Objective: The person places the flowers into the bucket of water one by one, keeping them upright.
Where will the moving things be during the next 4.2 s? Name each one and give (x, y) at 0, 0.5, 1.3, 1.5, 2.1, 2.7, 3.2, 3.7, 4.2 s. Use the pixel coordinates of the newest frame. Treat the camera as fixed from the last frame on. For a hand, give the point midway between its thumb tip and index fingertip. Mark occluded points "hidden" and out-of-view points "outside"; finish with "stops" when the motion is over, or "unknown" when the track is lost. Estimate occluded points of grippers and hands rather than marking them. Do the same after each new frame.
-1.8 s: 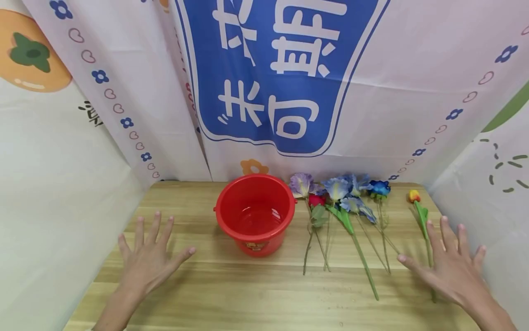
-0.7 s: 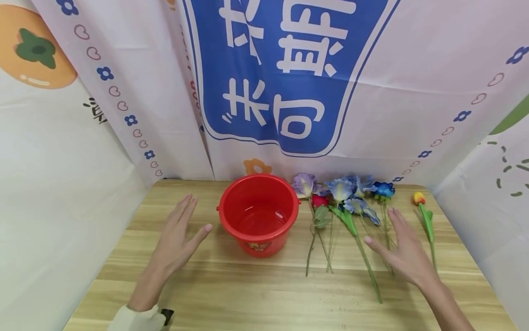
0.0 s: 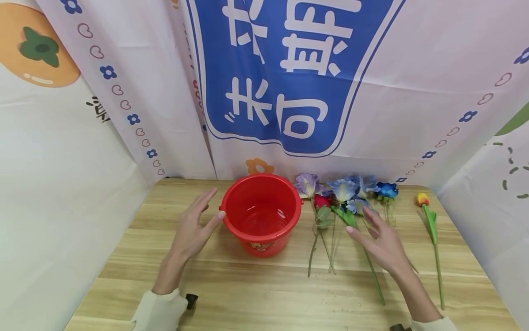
blue iris flower: (338, 211) (338, 211) (338, 211) (339, 211) (338, 209) (338, 203) (336, 200) (328, 183) (306, 167)
right hand: (349, 216) (340, 215) (332, 216) (331, 218) (331, 217) (331, 213) (327, 209) (319, 194) (298, 175)

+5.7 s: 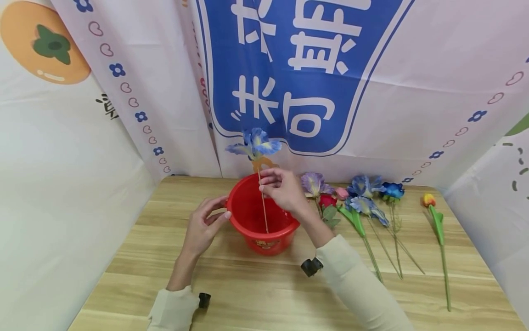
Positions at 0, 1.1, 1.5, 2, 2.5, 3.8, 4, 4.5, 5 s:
blue iris flower: (260, 173) (252, 185) stops
right hand: (253, 181) (251, 192) (266, 187) (308, 181) (354, 194) (371, 225) stops

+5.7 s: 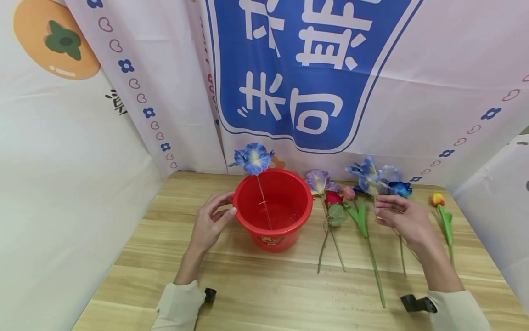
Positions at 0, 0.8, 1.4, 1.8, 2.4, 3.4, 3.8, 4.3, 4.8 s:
blue iris flower: (375, 201) (335, 174) (307, 161) (292, 160) (281, 170) (271, 181) stops
right hand: (367, 203) (328, 176) (300, 162) (284, 161) (273, 174) (267, 184) (286, 180) (322, 182) (354, 194)

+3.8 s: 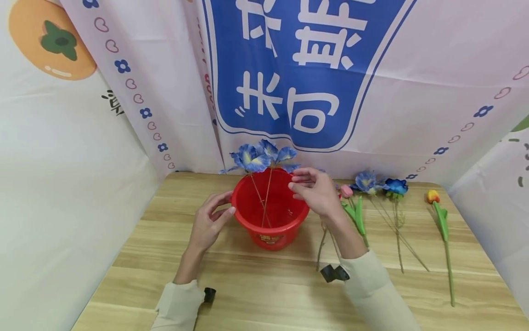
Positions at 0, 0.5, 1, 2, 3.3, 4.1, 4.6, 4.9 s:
pink tulip: (363, 232) (363, 232) (363, 232) (363, 232) (363, 231) (360, 207) (352, 188) (344, 176)
right hand: (284, 179) (320, 181) (351, 192) (370, 210) (353, 223) (351, 199) (344, 180) (337, 171)

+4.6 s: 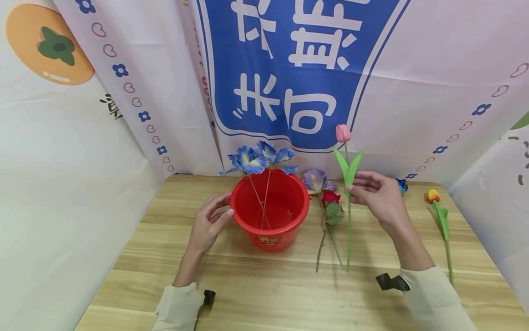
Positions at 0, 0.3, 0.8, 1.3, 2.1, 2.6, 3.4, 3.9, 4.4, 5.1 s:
pink tulip: (349, 188) (341, 177) (333, 166) (326, 156) (314, 153) (303, 166) (283, 187) stops
right hand: (342, 181) (335, 171) (327, 160) (322, 147) (310, 146) (297, 158) (296, 169) (323, 176) (357, 185) (378, 195)

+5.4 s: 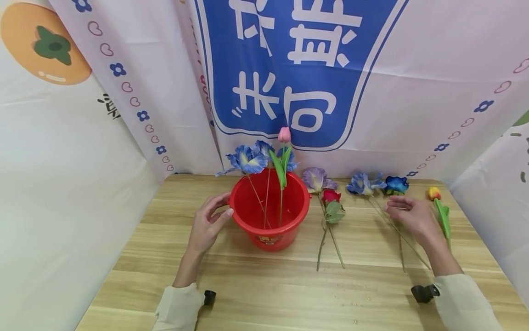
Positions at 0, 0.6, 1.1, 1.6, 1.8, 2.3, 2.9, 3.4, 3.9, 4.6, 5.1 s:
blue iris flower: (372, 200) (369, 205) (360, 215) (353, 217) (353, 213) (357, 201) (357, 184) (344, 167) (327, 153) (307, 145) (298, 158)
right hand: (379, 201) (372, 214) (360, 222) (350, 224) (349, 220) (350, 210) (345, 191) (330, 174) (316, 161) (297, 152) (289, 166)

